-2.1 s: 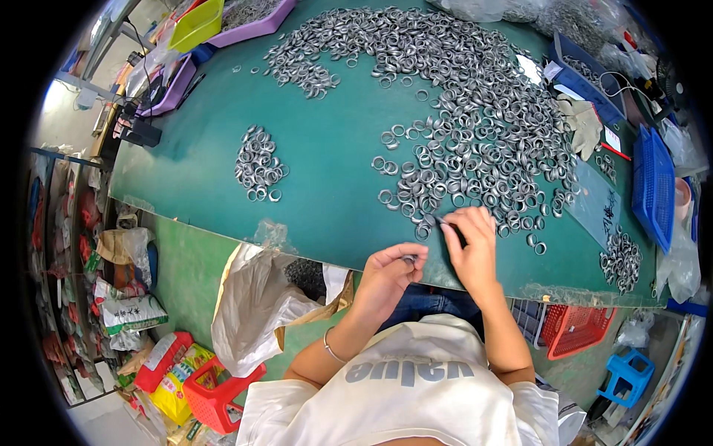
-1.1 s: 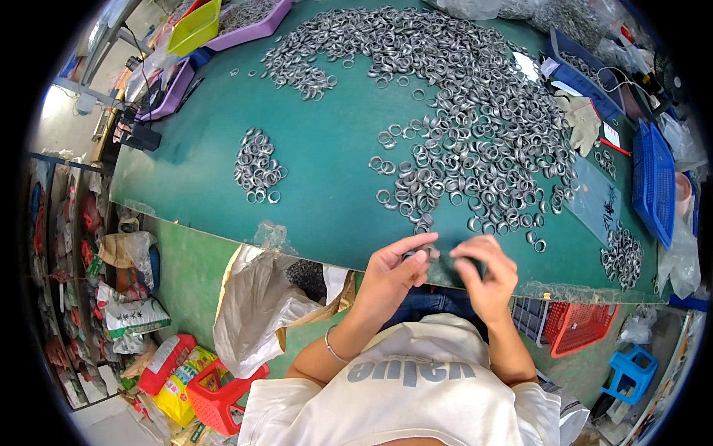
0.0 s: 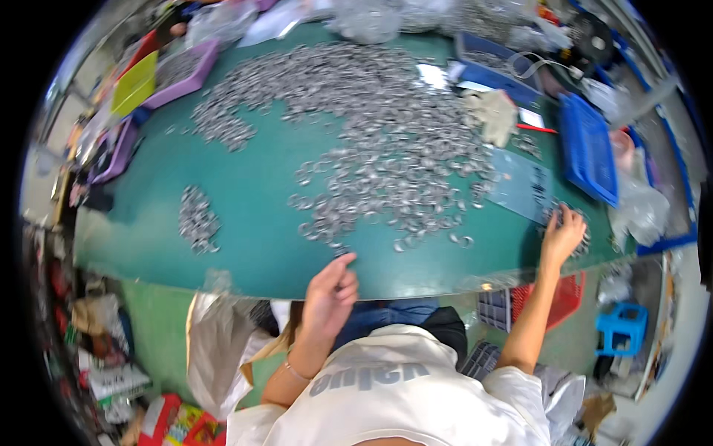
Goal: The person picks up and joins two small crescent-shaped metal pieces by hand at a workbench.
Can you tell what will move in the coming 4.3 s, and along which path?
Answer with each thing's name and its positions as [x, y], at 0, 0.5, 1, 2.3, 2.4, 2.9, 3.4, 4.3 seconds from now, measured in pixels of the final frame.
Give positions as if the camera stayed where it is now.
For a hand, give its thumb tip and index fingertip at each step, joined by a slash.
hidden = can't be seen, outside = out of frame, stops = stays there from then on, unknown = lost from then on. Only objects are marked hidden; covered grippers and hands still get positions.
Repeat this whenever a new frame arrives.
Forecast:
bunch of small metal rings: [333, 287] [334, 293] [344, 283] [345, 280] [345, 280] [344, 283] [343, 288] [348, 294]
small silver metal ring: hidden [388, 226] [373, 266] hidden hidden hidden hidden hidden
small silver metal ring: hidden hidden hidden [379, 246] [374, 250] [377, 268] [379, 265] [381, 279]
left hand: [337, 268]/[351, 260] [339, 277]/[347, 262] [362, 273]/[371, 261] [355, 274]/[358, 256] [363, 274]/[360, 253] [367, 270]/[371, 260] [365, 275]/[366, 267] [368, 284]/[376, 283]
right hand: [556, 213]/[561, 207] [392, 234]/[392, 223] [381, 275]/[375, 265] [381, 242]/[383, 249] [381, 243]/[379, 250] [378, 256]/[376, 268] [383, 263]/[377, 256] [381, 273]/[381, 271]

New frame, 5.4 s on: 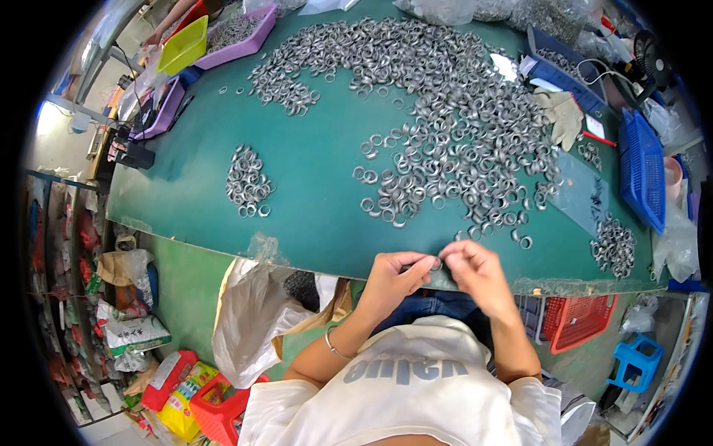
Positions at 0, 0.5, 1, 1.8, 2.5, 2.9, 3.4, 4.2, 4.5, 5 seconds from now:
bunch of small metal rings: [405, 269] hidden hidden [423, 266] [421, 281] [439, 262] [433, 273] [434, 277] [438, 275] [440, 273]
small silver metal ring: hidden hidden hidden hidden [477, 213] [464, 257] [448, 260] hidden hidden hidden
small silver metal ring: hidden hidden hidden hidden hidden hidden hidden [450, 260] [463, 261] [470, 271]
left hand: [427, 257]/[436, 264] [425, 249]/[436, 249] [431, 255]/[439, 245] [442, 264]/[450, 247] [436, 258]/[445, 249] [454, 263]/[463, 248] [439, 250]/[455, 248] [441, 254]/[458, 247] [453, 262]/[465, 253] [454, 273]/[466, 256]
right hand: [449, 259]/[442, 257] [578, 70]/[572, 80] [479, 204]/[466, 202] [460, 275]/[458, 265] [480, 218]/[487, 214] [479, 256]/[468, 264] [471, 264]/[473, 255] [459, 272]/[460, 262] [466, 274]/[467, 269] [482, 277]/[473, 273]

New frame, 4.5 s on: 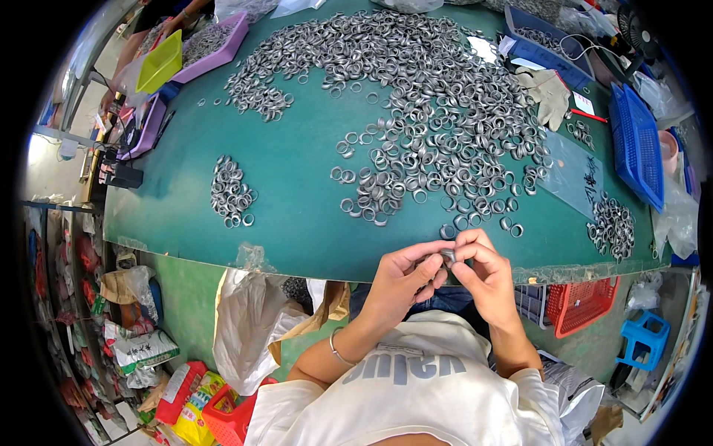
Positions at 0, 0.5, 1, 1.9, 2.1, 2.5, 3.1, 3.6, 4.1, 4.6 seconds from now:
bunch of small metal rings: [422, 273] [424, 271] [419, 279] [438, 277] [449, 275] [461, 273] [464, 292] [469, 293] hidden hidden
small silver metal ring: [448, 258] [455, 267] [453, 272] [473, 280] [486, 279] [496, 279] [503, 289] [504, 290] hidden hidden
left hand: [437, 259]/[450, 248] [438, 271]/[450, 252] [441, 278]/[453, 259] [468, 279]/[482, 265] [481, 281]/[494, 266] [491, 282]/[503, 271] [496, 299]/[501, 284] [499, 302]/[501, 284] [457, 246]/[468, 241] [453, 256]/[466, 243]
right hand: [451, 271]/[452, 265] [467, 274]/[458, 270] [461, 282]/[457, 277] [470, 296]/[474, 286] [478, 296]/[486, 286] [486, 294]/[496, 285] [510, 290]/[506, 287] [512, 286]/[508, 285] [580, 66]/[570, 61] [499, 222]/[505, 192]

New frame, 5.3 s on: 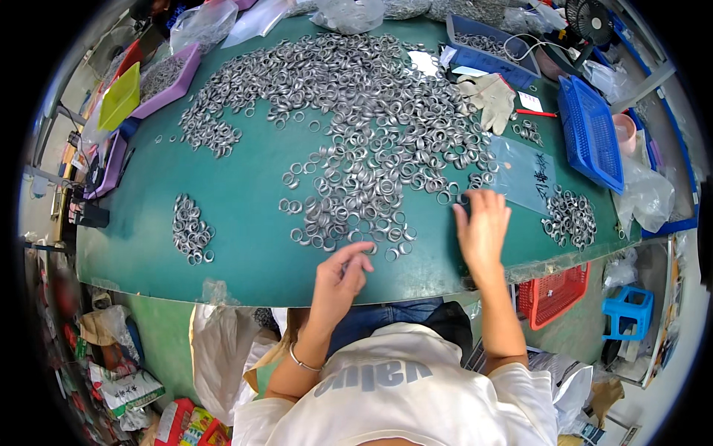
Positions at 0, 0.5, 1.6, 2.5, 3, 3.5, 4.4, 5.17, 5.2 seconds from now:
bunch of small metal rings: hidden [367, 279] [371, 301] [370, 293] [373, 286] [368, 289] [306, 275] hidden hidden
small silver metal ring: [463, 201] [452, 211] hidden hidden hidden hidden hidden hidden hidden
small silver metal ring: hidden hidden [405, 247] [404, 248] [402, 274] hidden hidden hidden hidden
left hand: [362, 261]/[371, 247] [385, 275]/[394, 261] [378, 278]/[389, 280] [373, 272]/[385, 271] [388, 273]/[401, 268] [366, 266]/[387, 262] [296, 247]/[314, 240] [216, 231]/[213, 221] [217, 231]/[213, 222]
right hand: [461, 206]/[469, 197] [457, 213]/[454, 216] [422, 244]/[424, 238] [418, 257]/[421, 246] [410, 275]/[402, 279] [405, 264]/[403, 253] [394, 269]/[394, 253] [417, 230]/[414, 220] [415, 231]/[412, 222]

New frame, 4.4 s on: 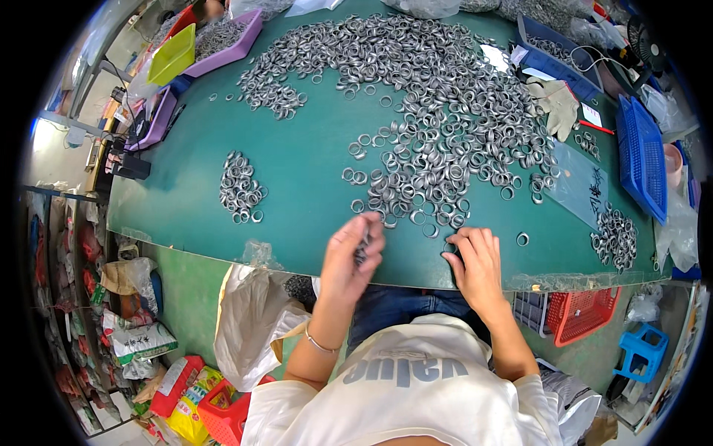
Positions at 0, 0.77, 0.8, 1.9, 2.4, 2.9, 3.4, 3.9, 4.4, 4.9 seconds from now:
small silver metal ring: hidden hidden hidden hidden hidden hidden hidden hidden [487, 207] [466, 261]
left hand: [356, 218]/[375, 214] [266, 194]/[264, 183] [267, 194]/[265, 184] [267, 193]/[263, 185] [265, 194]/[262, 185] [418, 204]/[423, 173] [455, 117]/[452, 96] [440, 189]/[457, 169] [435, 232]/[455, 209] [458, 281]/[469, 247]
right hand: [448, 257]/[452, 241] [476, 221]/[475, 211] [474, 222]/[473, 212] [472, 222]/[479, 214] [518, 307]/[520, 304] [513, 172]/[518, 150] [455, 168]/[469, 141] [450, 226]/[458, 187] [498, 222]/[495, 206] [471, 271]/[465, 261]

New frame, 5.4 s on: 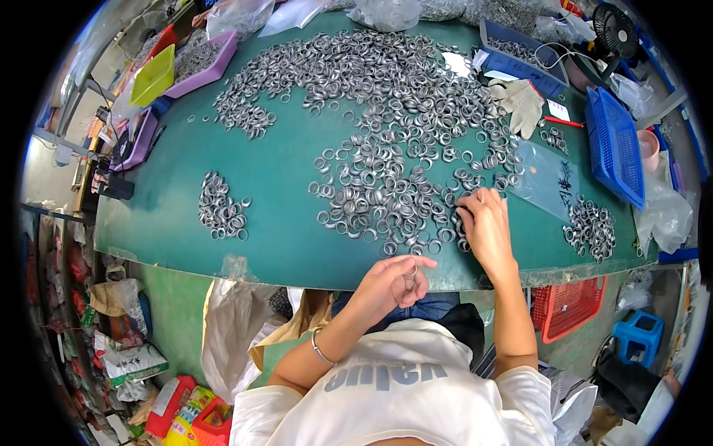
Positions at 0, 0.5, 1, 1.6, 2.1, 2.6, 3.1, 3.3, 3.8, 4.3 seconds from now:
small silver metal ring: [459, 204] [455, 251] [448, 268] [433, 273] hidden hidden hidden hidden hidden hidden
small silver metal ring: hidden hidden hidden hidden hidden [482, 236] [456, 274] hidden hidden hidden
small silver metal ring: hidden hidden hidden hidden hidden [480, 253] [480, 253] [480, 253] [476, 258] [459, 266]
few stacked metal rings: hidden hidden hidden hidden [431, 281] [437, 281] [443, 280] [445, 280] [434, 285] [435, 289]
left hand: [411, 259]/[433, 264] [408, 258]/[437, 253] [413, 262]/[439, 260] [429, 277]/[440, 262] [432, 265]/[448, 265] [440, 270]/[449, 271] [447, 272]/[459, 275] [445, 271]/[458, 269] [438, 268]/[451, 267] [446, 268]/[459, 268]
right hand: [465, 210]/[464, 204] [468, 253]/[460, 249] [454, 275]/[454, 274] [475, 246]/[479, 239] [457, 274]/[457, 265] [487, 239]/[490, 230] [459, 290]/[459, 278] [485, 264]/[491, 258] [485, 258]/[490, 253] [465, 278]/[465, 273]

